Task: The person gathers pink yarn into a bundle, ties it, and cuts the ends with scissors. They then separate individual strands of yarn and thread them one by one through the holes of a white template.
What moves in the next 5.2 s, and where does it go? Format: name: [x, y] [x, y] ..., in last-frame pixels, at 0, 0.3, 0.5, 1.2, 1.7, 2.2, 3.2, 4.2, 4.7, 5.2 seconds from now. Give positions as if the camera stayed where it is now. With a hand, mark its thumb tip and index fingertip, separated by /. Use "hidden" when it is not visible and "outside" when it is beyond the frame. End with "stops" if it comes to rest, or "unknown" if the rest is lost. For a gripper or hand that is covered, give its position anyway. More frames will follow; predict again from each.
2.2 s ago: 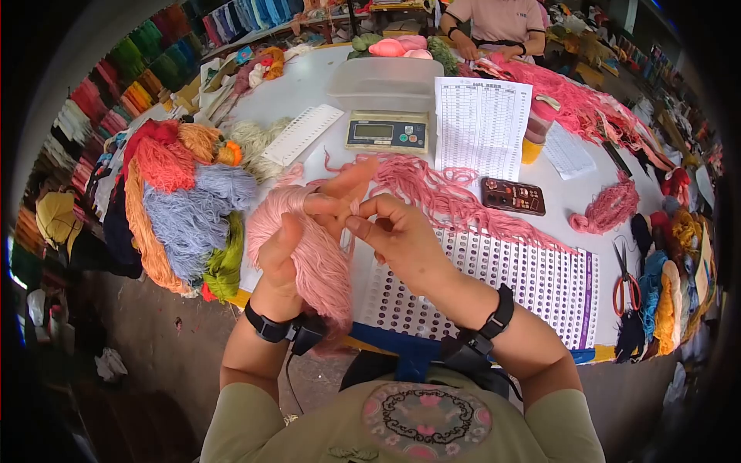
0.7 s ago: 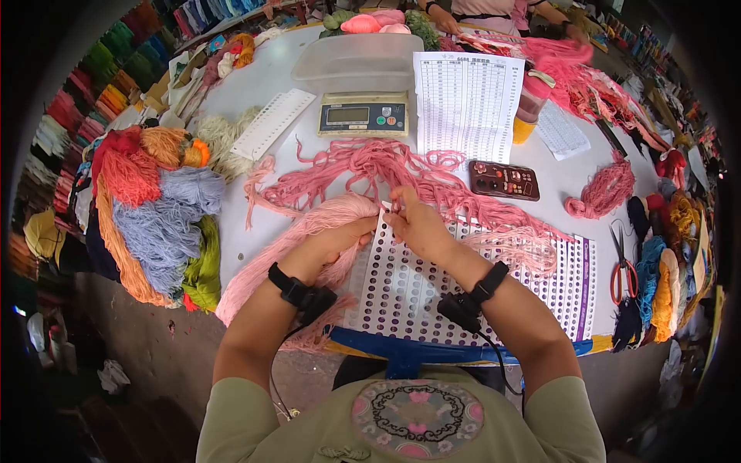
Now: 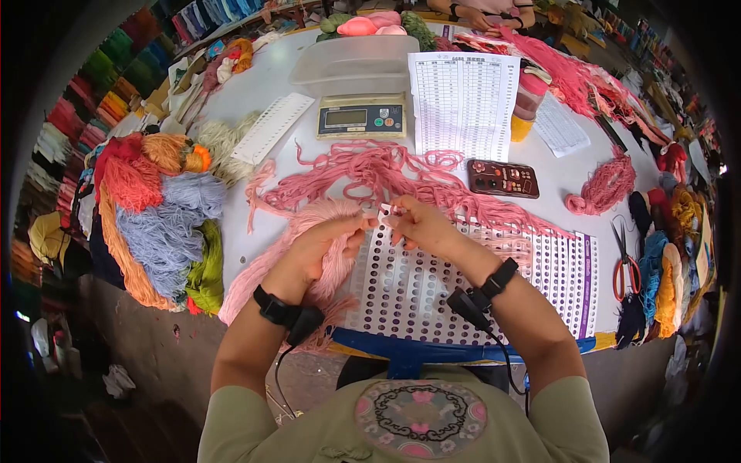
light pink yarn bundle: [295, 237] [314, 246] [304, 252] [315, 268] [348, 259] [349, 260] [353, 258] [349, 249] [305, 295] [294, 263]
light pink yarn strands: [500, 245] [493, 241] [357, 219] hidden hidden hidden hidden hidden hidden hidden
light pink yarn strands: hidden hidden hidden hidden hidden hidden [425, 217] [425, 214] [482, 276] [466, 282]
left hand: [355, 215]/[372, 220] [397, 246]/[401, 242] [320, 208]/[321, 221] [315, 200]/[366, 188] [388, 218]/[417, 205] [383, 217]/[412, 211] [393, 218]/[430, 217] [395, 219]/[421, 208] [203, 216]/[206, 207] [296, 188]/[307, 181]
right hand: [388, 223]/[389, 209] [388, 222]/[386, 211] [388, 210]/[390, 215] [366, 225]/[361, 208] [408, 240]/[403, 233] [417, 237]/[410, 233] [413, 227]/[408, 235] [425, 227]/[417, 229] [586, 211]/[584, 208] [480, 199]/[475, 201]

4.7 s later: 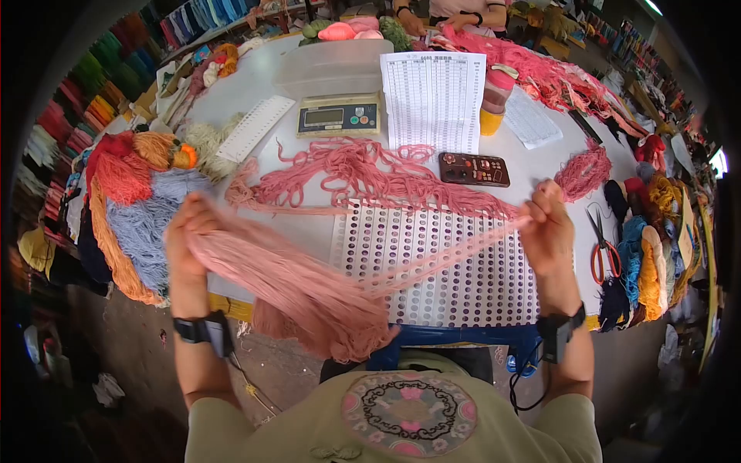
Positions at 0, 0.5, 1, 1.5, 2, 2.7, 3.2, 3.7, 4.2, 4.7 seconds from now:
light pink yarn bundle: [284, 278] [273, 244] [287, 226] [294, 219] [302, 227] [241, 244] [285, 236] [327, 237] stops
light pink yarn strands: [452, 255] [436, 260] [398, 265] [386, 265] [391, 251] [286, 189] hidden hidden hidden hidden
left hand: [190, 202]/[193, 194] [275, 174]/[286, 169] [366, 204]/[367, 219] [346, 197]/[348, 212] [373, 221]/[382, 223] [186, 152]/[190, 156] [271, 166]/[319, 160] [363, 189]/[401, 181] [347, 186]/[391, 179] [377, 193]/[405, 180]
right hand: [550, 188]/[548, 185] [446, 182]/[441, 183] [379, 205]/[380, 201] [377, 207]/[379, 199] [374, 212]/[375, 193] [379, 200]/[382, 208] [366, 241]/[361, 218] [386, 217]/[383, 215] [412, 192]/[403, 198] [391, 211]/[389, 211]

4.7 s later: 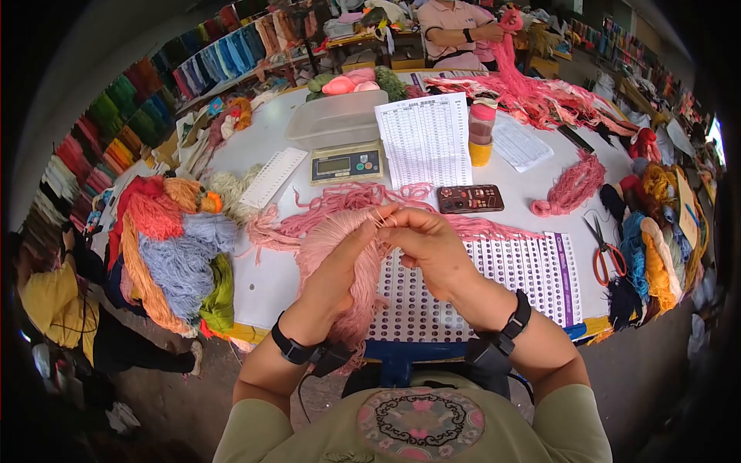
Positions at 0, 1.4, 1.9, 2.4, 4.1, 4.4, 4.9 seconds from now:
light pink yarn bundle: [338, 255] [334, 267] [271, 313] [302, 265] [320, 274] [272, 277] [334, 247]
light pink yarn strands: [384, 218] [380, 230] [503, 269] [482, 244] [363, 236] [306, 233] hidden
left hand: [370, 219]/[395, 209] [345, 215]/[363, 214] [147, 253]/[152, 249] [375, 234]/[372, 242] [319, 226]/[319, 231] [222, 202]/[227, 204] [335, 205]/[371, 201]
right hand: [384, 233]/[383, 234] [397, 222]/[394, 225] [611, 205]/[610, 203] [397, 238]/[396, 239] [396, 237]/[398, 238] [396, 235]/[399, 242] [368, 228]/[364, 221]

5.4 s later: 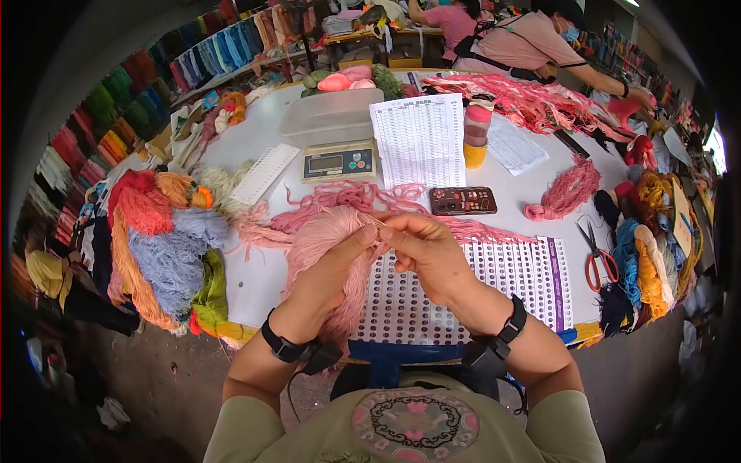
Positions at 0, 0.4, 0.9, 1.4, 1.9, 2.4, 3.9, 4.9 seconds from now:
light pink yarn bundle: [326, 249] [328, 249] [331, 251] [338, 251] [338, 251] [332, 248] [301, 264] [318, 248]
light pink yarn strands: hidden hidden [379, 222] [380, 229] [381, 226] [382, 218] [502, 252] [496, 259]
left hand: [369, 223]/[388, 220] [366, 218]/[391, 216] [357, 220]/[385, 212] [348, 214]/[380, 215] [348, 213]/[385, 212] [360, 218]/[386, 211] [381, 240]/[379, 250] [376, 231]/[381, 247]
right hand: [387, 234]/[379, 231] [389, 227]/[381, 224] [388, 224]/[382, 223] [395, 218]/[387, 220] [383, 232]/[371, 221] [385, 231]/[374, 225] [405, 229]/[404, 231] [398, 238]/[401, 233]

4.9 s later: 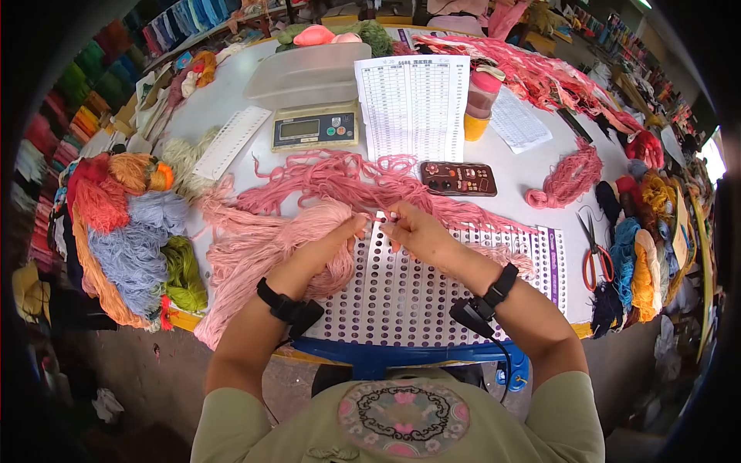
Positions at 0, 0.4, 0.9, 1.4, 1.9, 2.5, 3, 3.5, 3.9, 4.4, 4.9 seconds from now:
light pink yarn bundle: [289, 237] [306, 250] [250, 258] [307, 275] [326, 275] [324, 280] [323, 275] [320, 275] [319, 277] [292, 300] [217, 278]
light pink yarn strands: [498, 257] [491, 252] [302, 218] hidden hidden hidden hidden hidden hidden hidden hidden
light pink yarn strands: hidden hidden hidden hidden hidden hidden [390, 246] [390, 243] [394, 244] [433, 220] [483, 227]
left hand: [358, 217]/[364, 234] [386, 246]/[394, 245] [204, 196]/[207, 202] [296, 215]/[337, 193] [370, 238]/[400, 225] [366, 238]/[401, 226] [360, 236]/[392, 227] [368, 242]/[393, 227] [379, 253]/[397, 239] [213, 228]/[233, 231] [104, 222]/[107, 221]
right hand: [386, 228]/[388, 219] [382, 231]/[381, 215] [387, 222]/[390, 221] [368, 233]/[365, 211] [396, 255]/[387, 249] [392, 256]/[386, 250] [411, 241]/[399, 232] [398, 252]/[392, 251] [403, 253]/[399, 258] [497, 196]/[482, 200] [662, 204]/[659, 209]

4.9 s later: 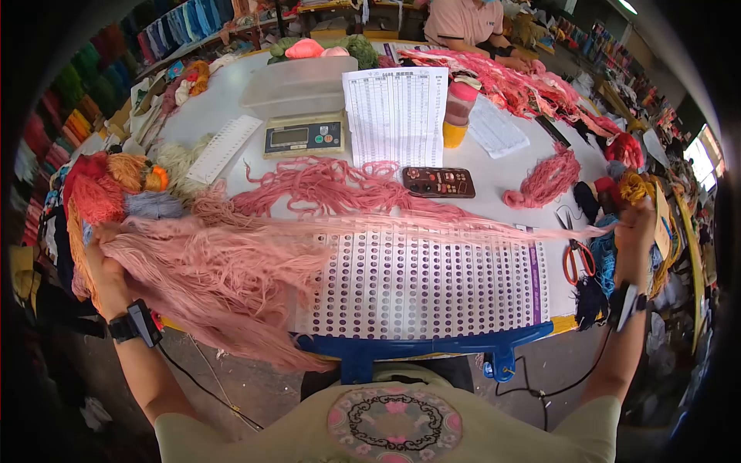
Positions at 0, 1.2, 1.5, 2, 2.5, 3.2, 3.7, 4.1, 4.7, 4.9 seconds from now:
light pink yarn bundle: [208, 278] [306, 226] [308, 225] [313, 237] [241, 251] [331, 245] [315, 249] [318, 253] [327, 252] [323, 250]
light pink yarn strands: [463, 227] [507, 227] [501, 227] [497, 236] [284, 212] hidden hidden hidden hidden hidden
left hand: [101, 218]/[104, 217] [367, 219]/[365, 235] [367, 215]/[371, 232] [381, 243]/[383, 249] [183, 178]/[195, 182] [373, 215]/[403, 207] [370, 226]/[390, 221] [358, 225]/[400, 214] [372, 232]/[401, 214] [366, 228]/[398, 211]
right hand: [637, 194]/[634, 199] [385, 224]/[387, 218] [385, 224]/[384, 217] [385, 229]/[383, 221] [382, 221]/[386, 228] [392, 238]/[386, 233] [397, 232]/[390, 234] [385, 234]/[379, 228] [389, 230]/[379, 225] [390, 230]/[384, 227]

